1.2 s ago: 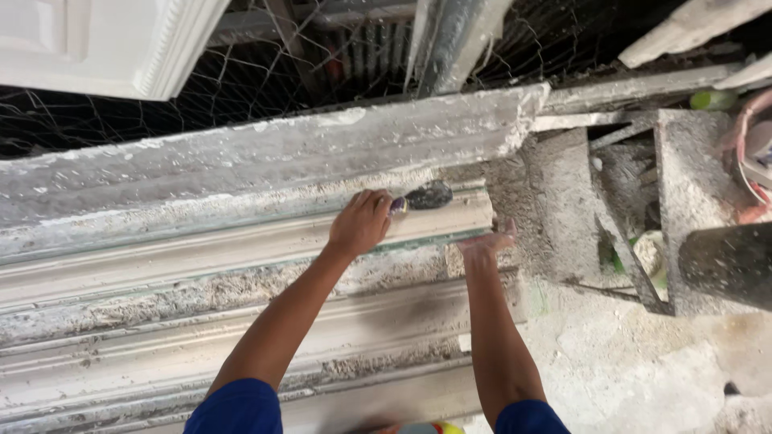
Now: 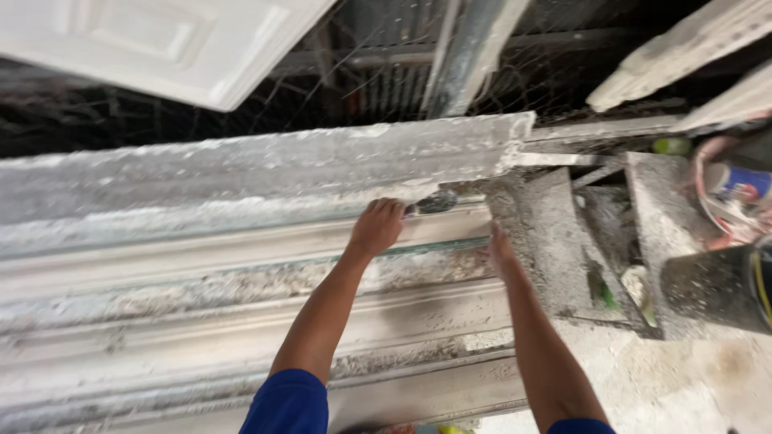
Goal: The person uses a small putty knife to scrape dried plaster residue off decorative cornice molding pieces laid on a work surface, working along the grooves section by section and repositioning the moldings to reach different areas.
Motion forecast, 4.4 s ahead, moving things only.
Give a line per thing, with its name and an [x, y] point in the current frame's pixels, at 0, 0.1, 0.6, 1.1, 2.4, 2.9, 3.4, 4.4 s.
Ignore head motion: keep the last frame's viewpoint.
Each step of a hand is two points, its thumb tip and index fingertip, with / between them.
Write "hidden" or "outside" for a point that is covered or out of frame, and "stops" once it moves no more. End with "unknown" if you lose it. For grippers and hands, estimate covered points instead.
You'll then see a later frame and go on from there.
small putty knife with purple handle: [427, 205] [422, 216] [322, 368] outside outside outside outside outside
left hand: [406, 221]/[406, 201] [401, 229]/[399, 210] [321, 391]/[311, 380] outside outside outside outside outside
right hand: [494, 209]/[481, 214] [492, 208]/[485, 207] [436, 262]/[436, 280] [282, 353]/[279, 343] outside outside outside outside

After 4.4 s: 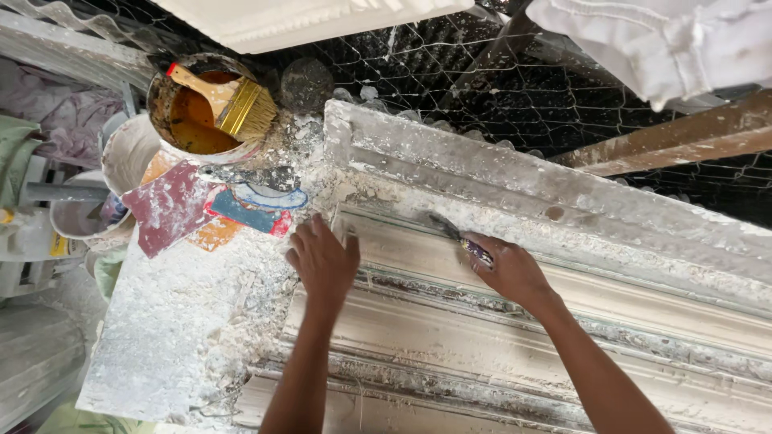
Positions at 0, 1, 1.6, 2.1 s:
small putty knife with purple handle: [461, 239] [453, 231] [375, 209] [449, 226]
left hand: [351, 228]/[320, 217] [436, 238]/[436, 225] [359, 209]/[360, 203] [433, 221]/[431, 221]
right hand: [466, 259]/[465, 232] [470, 246]/[455, 225] [550, 313]/[571, 296] [621, 337]/[639, 322]

